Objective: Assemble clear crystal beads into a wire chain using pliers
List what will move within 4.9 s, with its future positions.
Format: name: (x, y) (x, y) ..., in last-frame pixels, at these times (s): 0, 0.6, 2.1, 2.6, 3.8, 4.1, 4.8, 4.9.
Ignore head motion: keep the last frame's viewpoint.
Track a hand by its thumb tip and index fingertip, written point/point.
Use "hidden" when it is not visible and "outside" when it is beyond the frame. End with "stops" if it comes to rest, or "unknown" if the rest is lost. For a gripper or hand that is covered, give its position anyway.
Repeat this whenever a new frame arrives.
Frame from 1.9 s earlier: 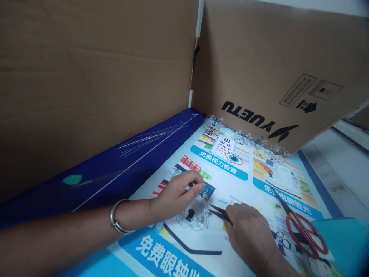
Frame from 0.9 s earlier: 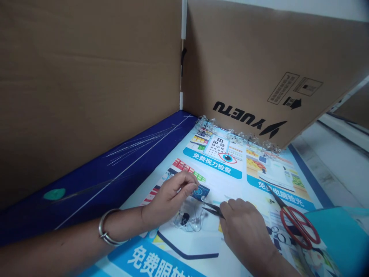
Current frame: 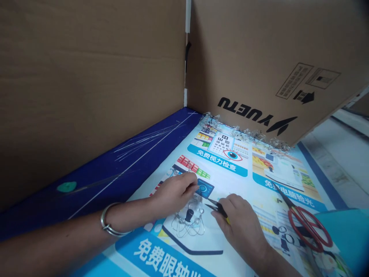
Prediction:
black and yellow needle-nose pliers: (221, 209) (216, 215) (214, 221) (219, 209) (218, 208) stops
left hand: (195, 186)/(194, 190) (202, 192)/(202, 196) (202, 196)/(201, 201) (200, 196)/(200, 198) (199, 197)/(200, 202) (197, 198)/(201, 203) (200, 193)/(200, 200) (201, 194)/(200, 200)
right hand: (217, 212)/(220, 210) (224, 219)/(218, 203) (224, 225)/(217, 214) (223, 215)/(222, 210) (220, 214)/(221, 213) stops

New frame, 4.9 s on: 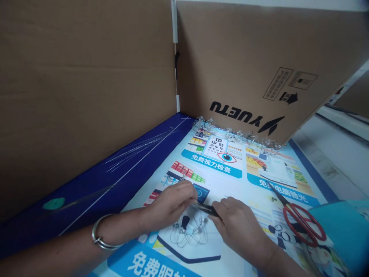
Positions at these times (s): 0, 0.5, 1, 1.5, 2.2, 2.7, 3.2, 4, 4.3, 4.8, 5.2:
black and yellow needle-nose pliers: (210, 210) (211, 210) (211, 211) (211, 210) (216, 205) (219, 200) (222, 197) (241, 188) (272, 251) outside outside
wire chain with clear crystal beads: (190, 228) (190, 228) (190, 228) (189, 227) (193, 216) (192, 207) (191, 222) (185, 226) (188, 232) (190, 235) (196, 242)
left hand: (193, 198)/(192, 205) (194, 200)/(194, 205) (192, 203)/(195, 209) (193, 202)/(195, 209) (193, 189)/(192, 195) (189, 186)/(190, 188) (193, 192)/(193, 197) (188, 192)/(186, 197) (191, 200)/(190, 203) (190, 202)/(188, 205) (196, 209)/(193, 211)
right hand: (214, 215)/(216, 215) (215, 216)/(216, 214) (213, 216)/(216, 217) (212, 217)/(216, 216) (214, 209)/(214, 206) (216, 204)/(216, 201) (218, 201)/(217, 202) (238, 193)/(239, 192) (273, 259)/(283, 256) outside outside

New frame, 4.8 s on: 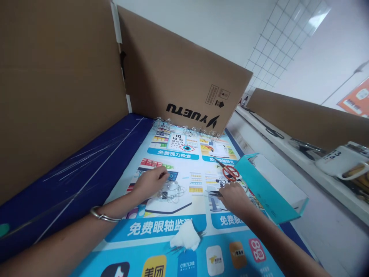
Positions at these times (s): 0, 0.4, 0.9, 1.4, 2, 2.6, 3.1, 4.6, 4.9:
black and yellow needle-nose pliers: (218, 193) (218, 196) (202, 184) (200, 188) (203, 183) (206, 182) (203, 184) stops
wire chain with clear crystal beads: (172, 192) (176, 193) (181, 189) (186, 195) (189, 191) (189, 189) (189, 185) (189, 187) (188, 190)
left hand: (168, 174)/(166, 178) (173, 176)/(171, 179) (175, 178)/(174, 178) (189, 184)/(189, 184) (185, 188)/(187, 189) (186, 198)/(187, 193) (185, 193)/(185, 190) (185, 196)/(188, 196) (184, 199)/(187, 192)
right hand: (219, 197)/(222, 194) (219, 200)/(223, 198) (203, 187)/(208, 186) (203, 192)/(205, 189) (203, 187)/(204, 185) (205, 184)/(205, 180) (202, 186)/(203, 183) (201, 188)/(199, 184) (202, 188)/(200, 184)

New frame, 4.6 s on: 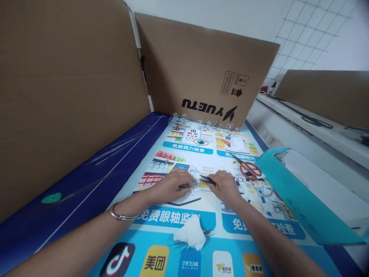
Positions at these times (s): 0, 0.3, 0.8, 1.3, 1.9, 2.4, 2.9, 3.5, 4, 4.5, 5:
black and yellow needle-nose pliers: (210, 181) (210, 181) (211, 180) (210, 180) (209, 183) (204, 189) (201, 195) (217, 170) (213, 169) (212, 172) (210, 175)
wire chain with clear crystal beads: (194, 180) (194, 183) (193, 180) (193, 176) (191, 177) (189, 177) (191, 180) (193, 175) (191, 179) (185, 183) (189, 186)
left hand: (189, 189)/(192, 189) (188, 192)/(192, 185) (188, 196)/(187, 193) (184, 186)/(183, 186) (177, 186)/(179, 188) (182, 188)/(184, 190) (182, 193)/(187, 196) (188, 165)/(191, 163) (190, 168)/(197, 164) (190, 172)/(197, 168) (192, 172)/(193, 169)
right hand: (210, 183)/(209, 178) (211, 184)/(209, 179) (211, 183)/(209, 178) (211, 184)/(208, 177) (209, 185)/(207, 181) (203, 193)/(204, 192) (201, 199)/(203, 201) (215, 172)/(214, 174) (212, 171)/(212, 170) (211, 175)/(211, 172) (209, 176)/(208, 174)

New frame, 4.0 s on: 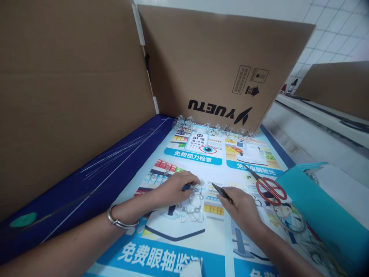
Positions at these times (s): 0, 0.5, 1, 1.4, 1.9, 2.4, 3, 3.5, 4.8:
black and yellow needle-nose pliers: (223, 192) (220, 196) (219, 202) (212, 199) (211, 197) (219, 196) (221, 195) (221, 192) (214, 196)
wire chain with clear crystal beads: (192, 206) (183, 214) (188, 219) (189, 221) (188, 219) stops
left hand: (192, 191)/(201, 185) (190, 197)/(201, 191) (193, 197)/(195, 192) (189, 201)/(192, 195) (187, 200)/(193, 196) (191, 195)/(193, 191) (197, 189)/(194, 191) (198, 178)/(198, 182) (187, 193)/(186, 192)
right hand: (221, 197)/(221, 193) (219, 202)/(219, 196) (216, 204)/(216, 199) (212, 203)/(211, 197) (211, 200)/(210, 195) (220, 199)/(224, 200) (220, 197)/(223, 198) (219, 196)/(223, 202) (212, 200)/(215, 205)

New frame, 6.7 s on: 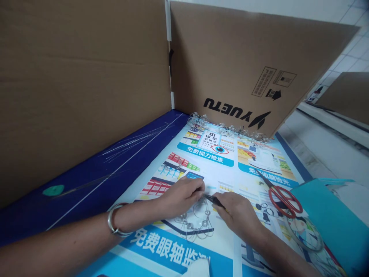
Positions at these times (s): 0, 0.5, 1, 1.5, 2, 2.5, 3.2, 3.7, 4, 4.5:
black and yellow needle-nose pliers: (215, 200) (215, 201) (217, 200) (217, 201) (220, 200) (227, 199) (215, 203) stops
left hand: (200, 191)/(201, 196) (200, 191)/(201, 196) (201, 193)/(203, 196) (204, 196)/(206, 199) (202, 195)/(203, 198) (204, 192)/(200, 198) (205, 188)/(201, 194) (206, 187)/(204, 194) (206, 190)/(204, 197) (208, 193)/(203, 200)
right hand: (216, 205)/(213, 198) (218, 206)/(214, 198) (217, 205)/(216, 204) (217, 206)/(216, 204) (219, 206)/(217, 202) (224, 204)/(223, 193) (216, 207)/(221, 211) stops

